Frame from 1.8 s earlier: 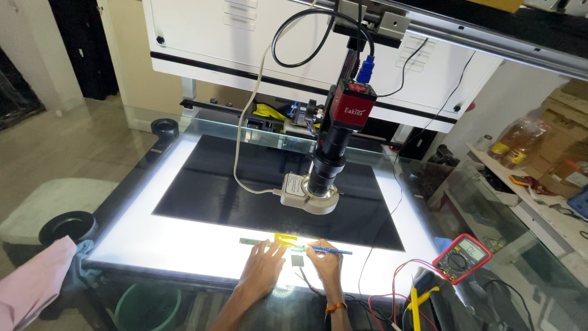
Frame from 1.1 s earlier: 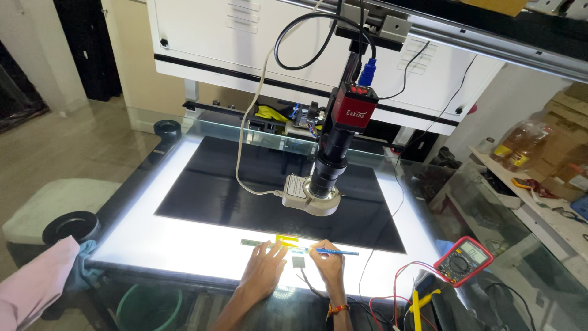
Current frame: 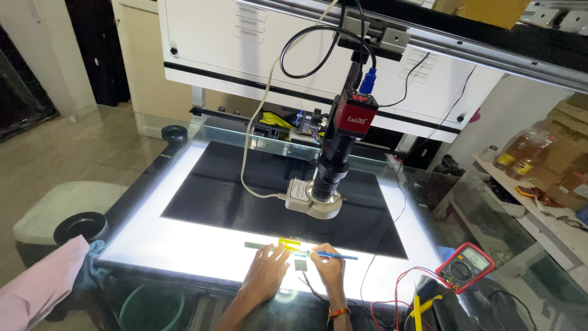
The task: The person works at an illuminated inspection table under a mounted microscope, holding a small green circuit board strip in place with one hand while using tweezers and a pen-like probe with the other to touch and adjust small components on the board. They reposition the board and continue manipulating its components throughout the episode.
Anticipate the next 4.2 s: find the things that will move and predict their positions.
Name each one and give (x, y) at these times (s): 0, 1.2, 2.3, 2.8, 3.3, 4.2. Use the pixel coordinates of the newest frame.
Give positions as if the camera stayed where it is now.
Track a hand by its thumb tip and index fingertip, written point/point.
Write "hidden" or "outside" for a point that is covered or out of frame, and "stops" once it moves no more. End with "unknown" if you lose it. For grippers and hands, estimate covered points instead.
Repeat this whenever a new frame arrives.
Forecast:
blue pen-like probe: (334, 256) (349, 255) (334, 248) (342, 263) (339, 261) (339, 255)
right hand: (311, 250)/(313, 250) (336, 239)/(338, 233) (328, 247)/(327, 240) (309, 252)/(309, 249) (307, 254)/(306, 250) (305, 253)/(304, 250)

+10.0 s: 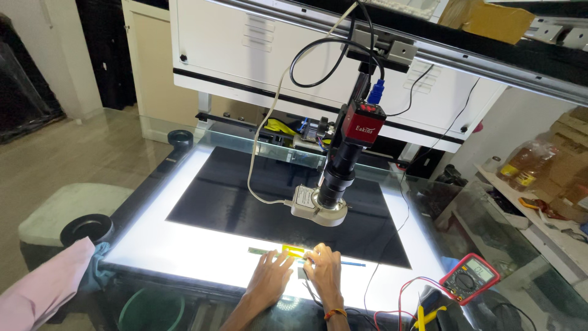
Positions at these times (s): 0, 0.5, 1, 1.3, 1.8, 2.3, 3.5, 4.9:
left hand: (291, 273)/(290, 260) (291, 273)/(291, 261) (292, 273)/(291, 260) (291, 273)/(291, 260) (291, 273)/(291, 260) (291, 272)/(291, 259) (285, 266)/(285, 248) (291, 261)/(288, 253)

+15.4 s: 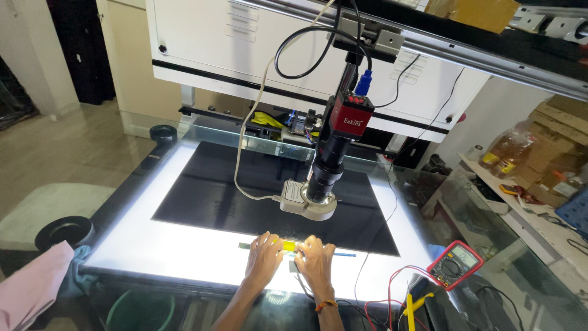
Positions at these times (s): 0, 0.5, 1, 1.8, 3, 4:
right hand: (298, 253)/(298, 249) (297, 255)/(297, 252) (298, 254)/(297, 251) (298, 254)/(297, 251) (304, 248)/(302, 242) (349, 237)/(350, 234)

